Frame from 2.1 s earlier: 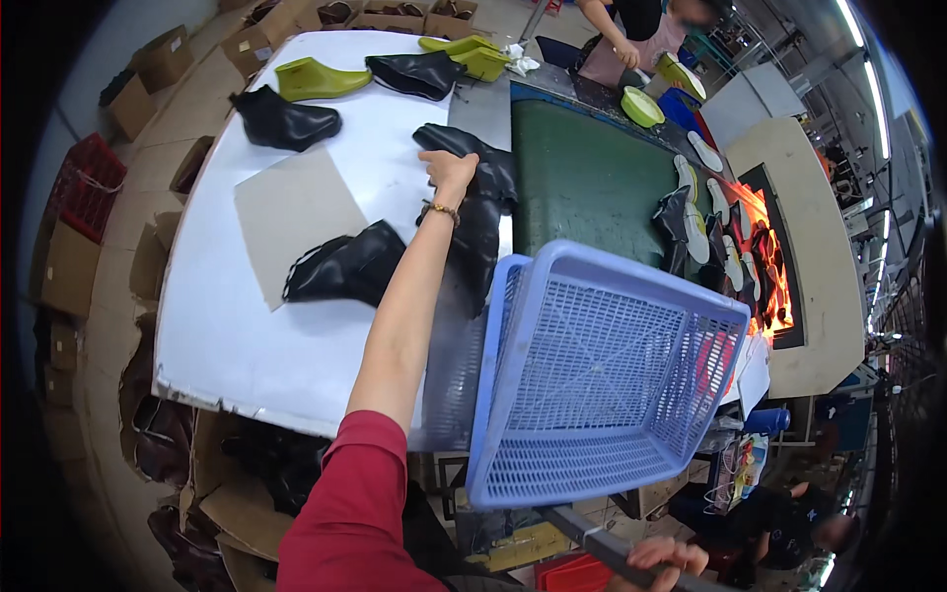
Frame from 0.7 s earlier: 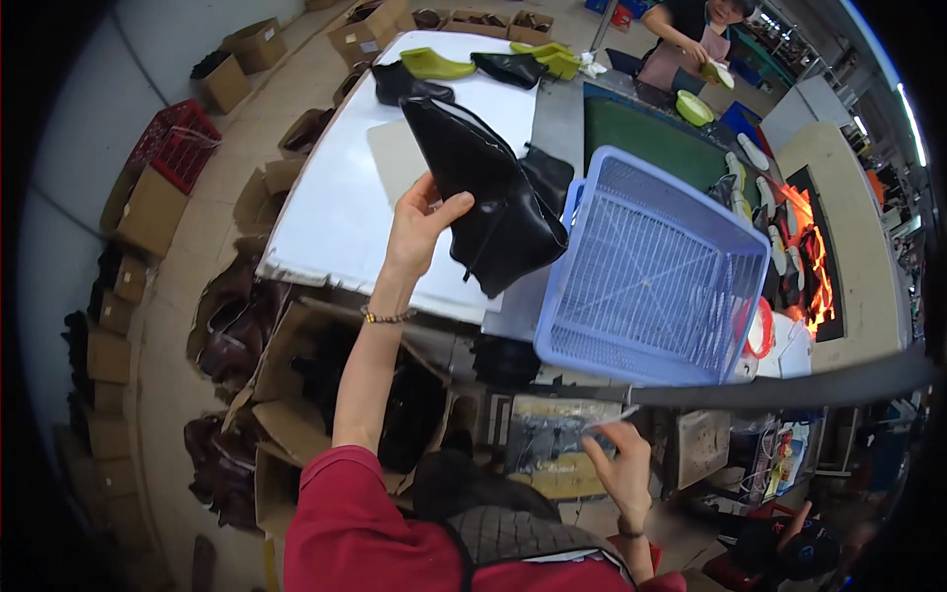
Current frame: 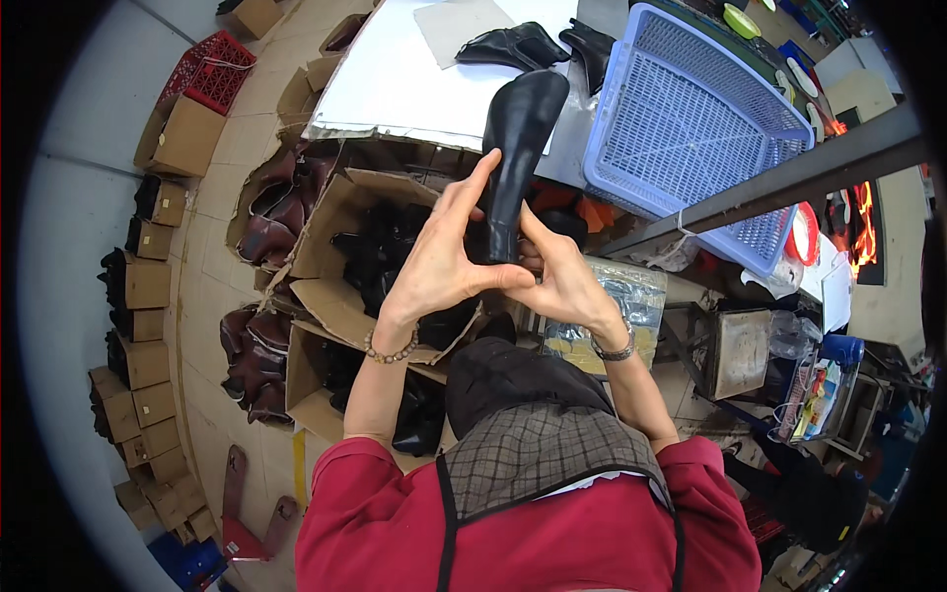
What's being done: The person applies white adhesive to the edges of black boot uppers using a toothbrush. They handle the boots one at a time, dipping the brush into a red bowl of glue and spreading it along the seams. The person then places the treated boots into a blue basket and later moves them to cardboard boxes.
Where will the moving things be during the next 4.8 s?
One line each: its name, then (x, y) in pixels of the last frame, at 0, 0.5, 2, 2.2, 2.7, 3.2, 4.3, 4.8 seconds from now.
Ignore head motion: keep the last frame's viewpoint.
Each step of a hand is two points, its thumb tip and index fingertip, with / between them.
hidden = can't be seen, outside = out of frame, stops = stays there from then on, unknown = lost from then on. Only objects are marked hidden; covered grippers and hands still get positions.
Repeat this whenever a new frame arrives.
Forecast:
black boot upper: (515, 155) (521, 213) (517, 88) outside outside stops
nested blue plastic baskets: (692, 136) (692, 136) (692, 136) (692, 136) (692, 128) (707, 133) (618, 513) (565, 512)
left hand: (529, 278)/(494, 156) (498, 221)/(507, 207) (472, 79)/(481, 82) outside/(505, 3) (594, 119)/(594, 119) (603, 104)/(607, 97) (434, 384)/(440, 382) (431, 400)/(442, 394)
right hand: (504, 274)/(504, 192) (553, 233)/(556, 212) (622, 286)/(621, 300) (657, 298)/(646, 324) (720, 236)/(723, 244) (702, 216)/(703, 216) (637, 536)/(637, 536) (644, 410)/(639, 403)

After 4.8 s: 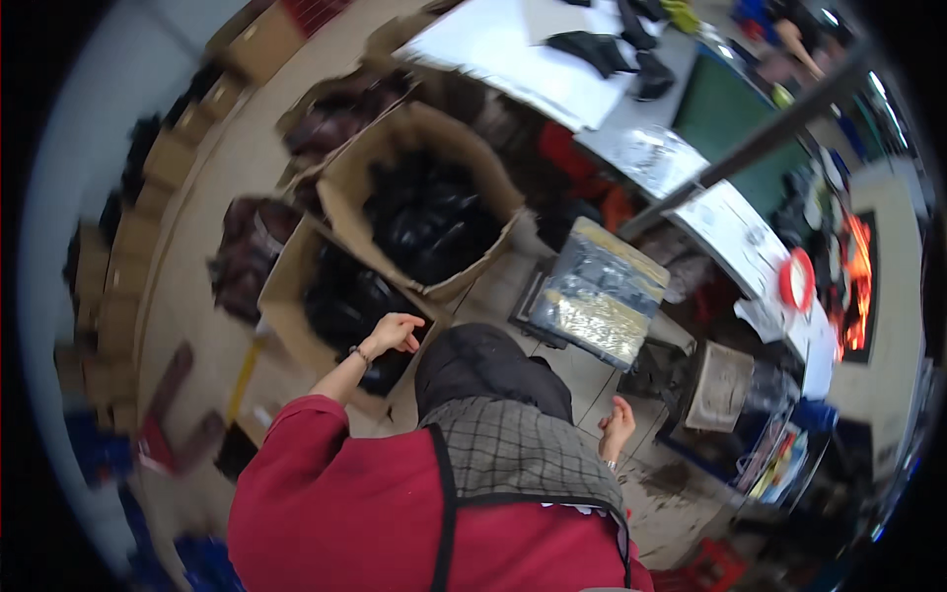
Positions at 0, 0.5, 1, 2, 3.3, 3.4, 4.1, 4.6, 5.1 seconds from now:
nested blue plastic baskets: (515, 512) (476, 492) stops
left hand: (410, 325)/(422, 324) (409, 466)/(411, 455) (346, 449)/(343, 438) (349, 539)/(353, 535) (204, 428)/(210, 423) (194, 414)/(198, 406) (176, 344)/(178, 336) (175, 323)/(178, 321) (168, 286)/(171, 288)
right hand: (617, 405)/(613, 398) (604, 353)/(591, 341) (517, 389)/(519, 389) (370, 420)/(376, 417) (251, 385)/(272, 393) (242, 378)/(258, 382) (251, 349)/(255, 347) (234, 304)/(238, 302) (205, 297)/(210, 297)

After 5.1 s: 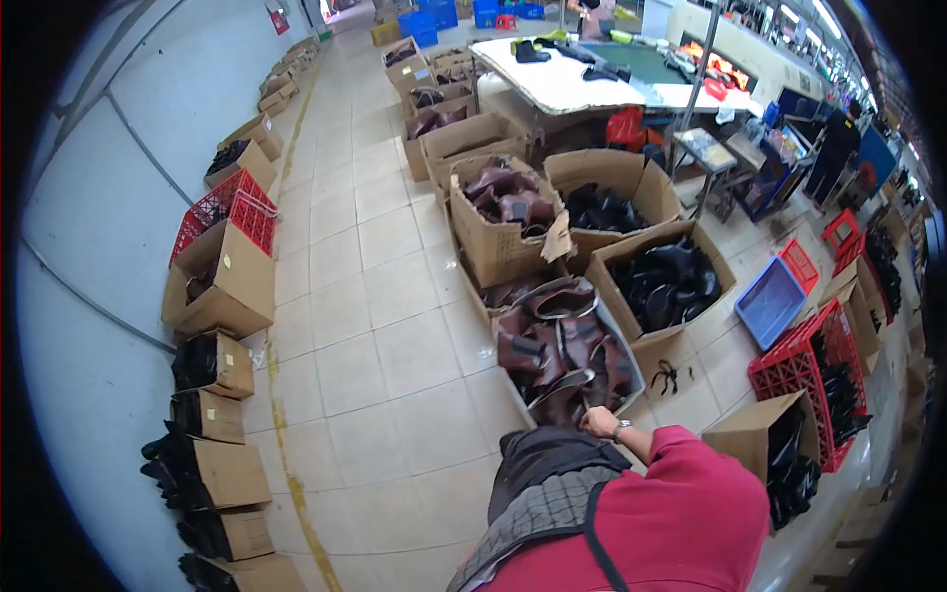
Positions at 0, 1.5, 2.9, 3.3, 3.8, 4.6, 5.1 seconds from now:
brown boot upper: (524, 209) (524, 209) (472, 144) (493, 150) (516, 163) (523, 214) (523, 214)
left hand: (469, 534)/(470, 533) (325, 254)/(328, 260) (371, 175)/(375, 179) (366, 180)/(370, 185) (373, 180)/(378, 184) (352, 198)/(356, 203) (333, 196)/(336, 200)
right hand: (581, 428)/(580, 427) (478, 279)/(483, 287) (452, 155)/(470, 157) (471, 158)/(483, 162) (495, 170)/(516, 166) (475, 217)/(477, 218) (444, 182)/(448, 186)

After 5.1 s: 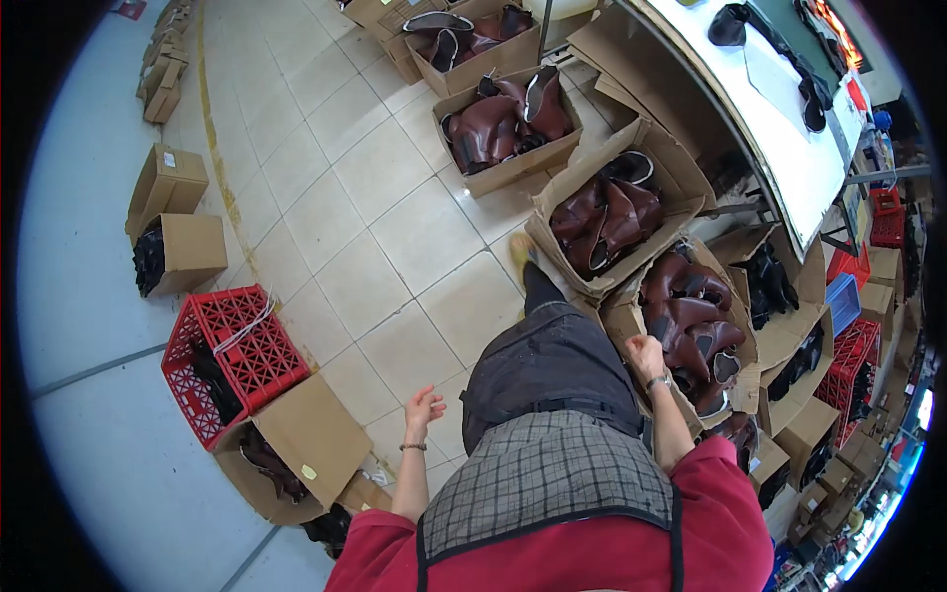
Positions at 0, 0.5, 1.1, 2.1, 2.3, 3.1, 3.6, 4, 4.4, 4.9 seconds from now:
brown boot upper with zipper: (440, 30) (440, 30) (440, 30) (440, 30) (440, 30) (445, 12) outside outside outside outside
left hand: (431, 395)/(432, 386) (401, 335)/(404, 329) (332, 280)/(338, 282) (336, 182)/(343, 185) (345, 166)/(351, 168) (438, 17)/(445, 16) outside outside outside outside
right hand: (630, 343)/(633, 342) (553, 197)/(561, 200) (473, 166)/(499, 166) (488, 209)/(494, 206) (498, 242)/(500, 242) (439, 122)/(448, 125) outside outside outside outside

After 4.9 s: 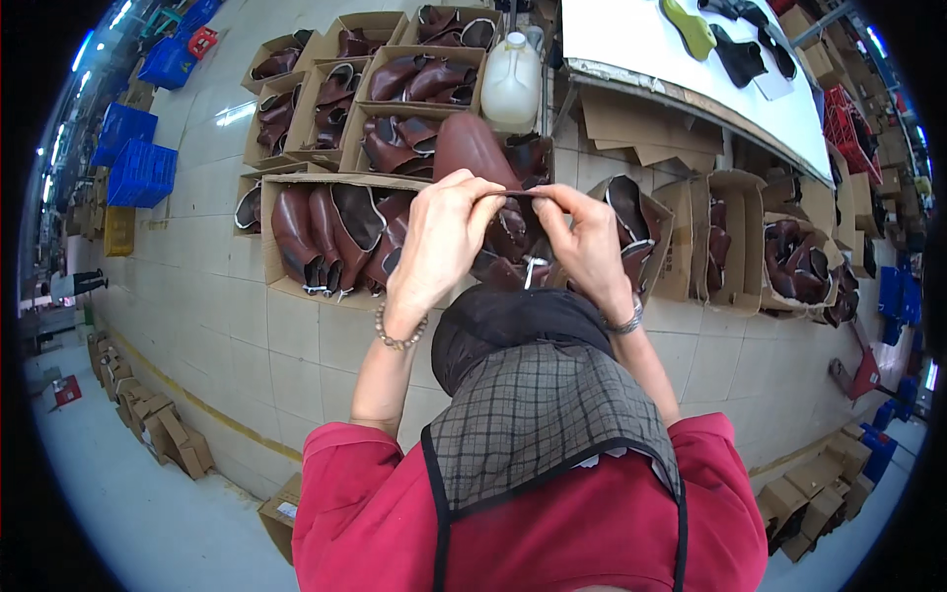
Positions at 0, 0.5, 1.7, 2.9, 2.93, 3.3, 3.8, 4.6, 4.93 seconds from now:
brown boot upper with zipper: (499, 207) (475, 227) (525, 180) (895, 159) stops
cardboard box of brown boot uppers: (518, 166) (518, 166) (518, 166) (501, 275) (502, 281) (503, 357) (563, 494) (736, 506) (789, 483)
left hand: (497, 200)/(497, 187) (475, 192)/(473, 207) (447, 323)/(448, 311) (353, 386)/(358, 379) (357, 387)/(362, 379) (436, 378)/(431, 365) (507, 456)/(506, 457) (700, 478)/(684, 476) (755, 454)/(743, 457)
right hand: (544, 205)/(538, 196) (522, 193)/(510, 200) (523, 230)/(533, 219) (497, 348)/(501, 349) (498, 353)/(501, 355) (508, 402)/(508, 408) (534, 543)/(537, 545) (648, 571)/(645, 575) (736, 543)/(727, 545)

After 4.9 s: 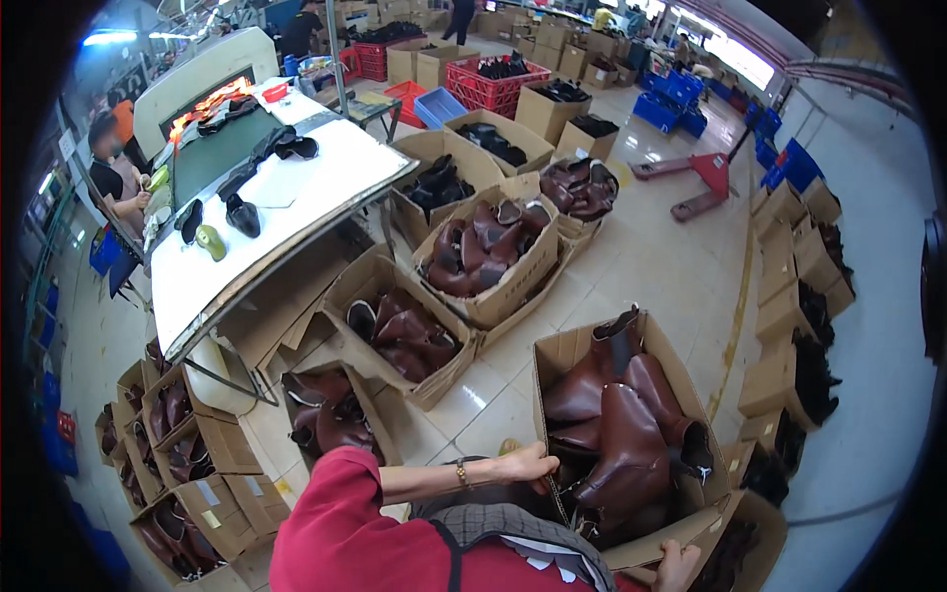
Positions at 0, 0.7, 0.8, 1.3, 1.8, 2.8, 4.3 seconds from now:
cardboard box of brown boot uppers: (629, 441) (473, 165) (398, 126) (355, 129) (354, 128) (361, 133) (361, 133)
left hand: (556, 462)/(550, 477) (436, 222)/(452, 228) (375, 170)/(385, 182) (368, 108)/(353, 141) (359, 101)/(363, 114) (475, 253)/(474, 257) (548, 122)/(544, 123)
right hand: (665, 542)/(665, 549) (603, 153)/(605, 164) (516, 87)/(522, 95) (414, 93)/(413, 93) (410, 109)/(407, 76) (669, 206)/(672, 211) (614, 124)/(621, 126)

